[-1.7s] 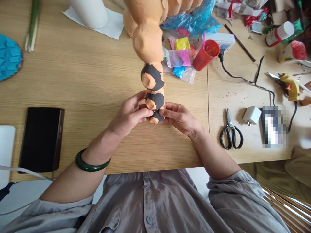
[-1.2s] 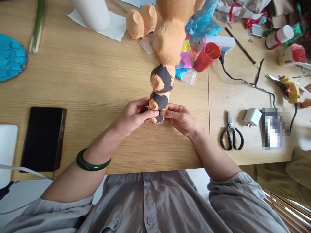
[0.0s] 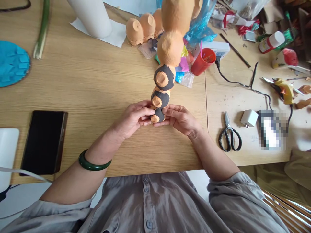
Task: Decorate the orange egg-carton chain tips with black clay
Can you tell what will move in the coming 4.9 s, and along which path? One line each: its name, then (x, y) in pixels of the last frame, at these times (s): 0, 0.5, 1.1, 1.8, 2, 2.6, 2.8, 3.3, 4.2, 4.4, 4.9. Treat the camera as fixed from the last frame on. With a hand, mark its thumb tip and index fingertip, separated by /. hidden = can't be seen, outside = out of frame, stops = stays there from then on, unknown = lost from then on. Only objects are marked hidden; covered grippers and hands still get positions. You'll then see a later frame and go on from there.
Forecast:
orange egg-carton strip with black clay bands: (168, 61) (166, 63) (171, 60) (160, 62) (169, 63) (154, 70) (151, 73) (148, 79) stops
left hand: (158, 113)/(159, 109) (158, 114)/(154, 111) (159, 110)/(156, 112) (160, 113)/(157, 112) (160, 113)/(157, 111) (161, 110)/(154, 112) (161, 108)/(151, 115) (145, 90)/(140, 104) (158, 106)/(160, 99) (161, 109)/(163, 105) (162, 111)/(165, 110)
right hand: (160, 109)/(161, 113) (158, 111)/(157, 114) (160, 112)/(157, 112) (159, 113)/(158, 115) (160, 116)/(160, 116) (159, 108)/(160, 104) (156, 108)/(159, 106) (164, 106)/(160, 108) (162, 108)/(159, 110) (164, 102)/(163, 112) (162, 103)/(165, 119)

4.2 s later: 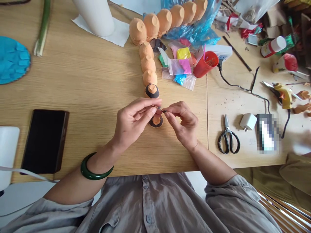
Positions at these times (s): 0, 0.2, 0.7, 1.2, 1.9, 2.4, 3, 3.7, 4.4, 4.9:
small piece of black clay: (162, 111) (165, 109) (165, 113) (164, 111) (163, 113) hidden hidden (163, 113) (168, 110) (171, 108)
left hand: (161, 109)/(162, 102) (163, 112)/(165, 108) (164, 114)/(167, 113) (165, 114)/(167, 106) (163, 114)/(166, 108) (162, 114)/(170, 111) (162, 112)/(165, 112) (163, 113)/(167, 109) (162, 112)/(166, 114) (155, 105)/(158, 104)
right hand: (164, 111)/(161, 113) (166, 106)/(165, 114) (165, 106)/(166, 122) (165, 107)/(163, 118) (165, 107)/(164, 117) (165, 108)/(164, 119) (164, 108)/(163, 119) (164, 108)/(164, 118) (163, 109)/(163, 120) (168, 107)/(167, 104)

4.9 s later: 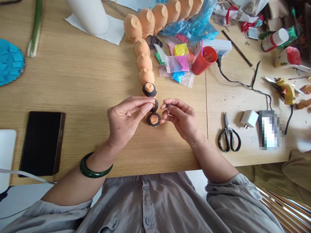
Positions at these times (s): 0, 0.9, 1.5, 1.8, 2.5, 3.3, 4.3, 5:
orange egg-carton strip with black clay bands: (147, 80) (147, 80) (150, 75) (151, 76) (151, 78) (132, 78) (100, 70) (109, 66)
small piece of black clay: (168, 106) (168, 102) (168, 100) (167, 102) (159, 111) (162, 108) hidden hidden
left hand: (152, 104)/(155, 103) (145, 100)/(143, 95) (153, 104)/(149, 97) (151, 104)/(151, 99) (160, 106)/(156, 110) (161, 104)/(152, 113) (152, 101)/(143, 105) (155, 105)/(150, 98)
right hand: (165, 105)/(164, 102) (168, 97)/(168, 103) (169, 96)/(168, 102) (168, 98)/(167, 104) (160, 109)/(159, 111) (162, 112)/(158, 113) (159, 117)/(148, 97) (158, 105)/(155, 104)

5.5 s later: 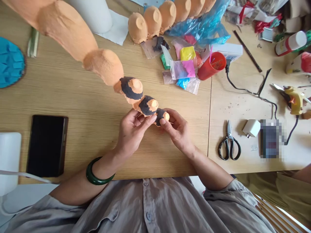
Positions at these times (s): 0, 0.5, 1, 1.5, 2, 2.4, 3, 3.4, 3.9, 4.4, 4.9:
orange egg-carton strip with black clay bands: (112, 74) (110, 79) (112, 74) (138, 64) (126, 67) (132, 65) (145, 62) (144, 62) (140, 62) (148, 62) (147, 65)
left hand: (158, 114)/(152, 108) (159, 117)/(151, 115) (162, 121)/(153, 113) (163, 121)/(159, 110) (159, 117)/(155, 111) (156, 113)/(156, 112) (162, 121)/(166, 113) (162, 121)/(165, 112) (162, 122)/(162, 115) (155, 114)/(158, 113) (159, 113)/(158, 115)
right hand: (158, 119)/(158, 112) (158, 118)/(157, 114) (160, 115)/(158, 118) (162, 114)/(160, 117) (159, 118)/(159, 114) (159, 118)/(159, 115) (166, 113)/(162, 117) (165, 114)/(162, 115) (164, 118)/(161, 114) (161, 119)/(160, 116) (159, 119)/(160, 118)

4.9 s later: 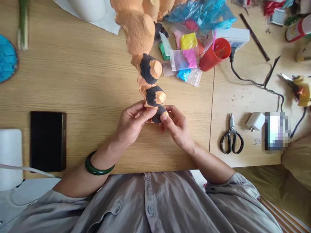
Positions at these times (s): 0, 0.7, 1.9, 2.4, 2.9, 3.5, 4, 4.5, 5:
orange egg-carton strip with black clay bands: (145, 53) (137, 60) (137, 62) (138, 63) (140, 65) (137, 64) (139, 65) (141, 65) (141, 67)
small piece of black clay: hidden (174, 107) (182, 103) (165, 116) hidden hidden hidden hidden hidden
left hand: (158, 106)/(158, 109) (151, 103)/(149, 99) (160, 109)/(161, 99) (160, 109)/(160, 99) (162, 112)/(162, 100) (160, 110)/(156, 99) (162, 111)/(157, 101) (162, 111)/(163, 116) (167, 116)/(160, 119)
right hand: (159, 112)/(160, 112) (169, 105)/(170, 102) (179, 103)/(181, 100) (167, 118)/(162, 117) (166, 116)/(161, 118) (168, 121)/(162, 115) (164, 112)/(161, 103) (167, 108)/(163, 101) (163, 112)/(161, 107)

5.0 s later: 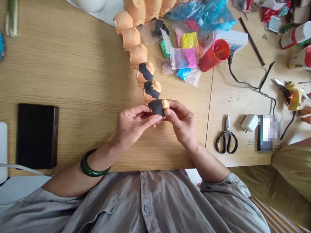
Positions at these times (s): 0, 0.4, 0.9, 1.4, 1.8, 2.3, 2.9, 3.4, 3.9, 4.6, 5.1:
orange egg-carton strip with black clay bands: (141, 61) (142, 62) (141, 59) (162, 62) (183, 62) (197, 61) (205, 68) (198, 60) (171, 55) (194, 61) (222, 77)
left hand: (166, 114)/(158, 116) (168, 118)/(163, 115) (165, 117)/(160, 115) (165, 128)/(158, 132) (164, 124)/(158, 127) (169, 120)/(169, 119) (164, 118)/(170, 120) (159, 117)/(166, 118) (164, 122)/(156, 114) (150, 120)/(147, 105) (156, 109)/(159, 100)
right hand: (162, 110)/(160, 104) (165, 107)/(162, 102) (173, 99)/(162, 99) (173, 102)/(159, 100) (167, 108)/(166, 99) (171, 103)/(169, 95) (176, 100)/(173, 95) (171, 90)/(167, 90) (157, 82)/(156, 84) (174, 82)/(164, 76) (176, 98)/(182, 99)

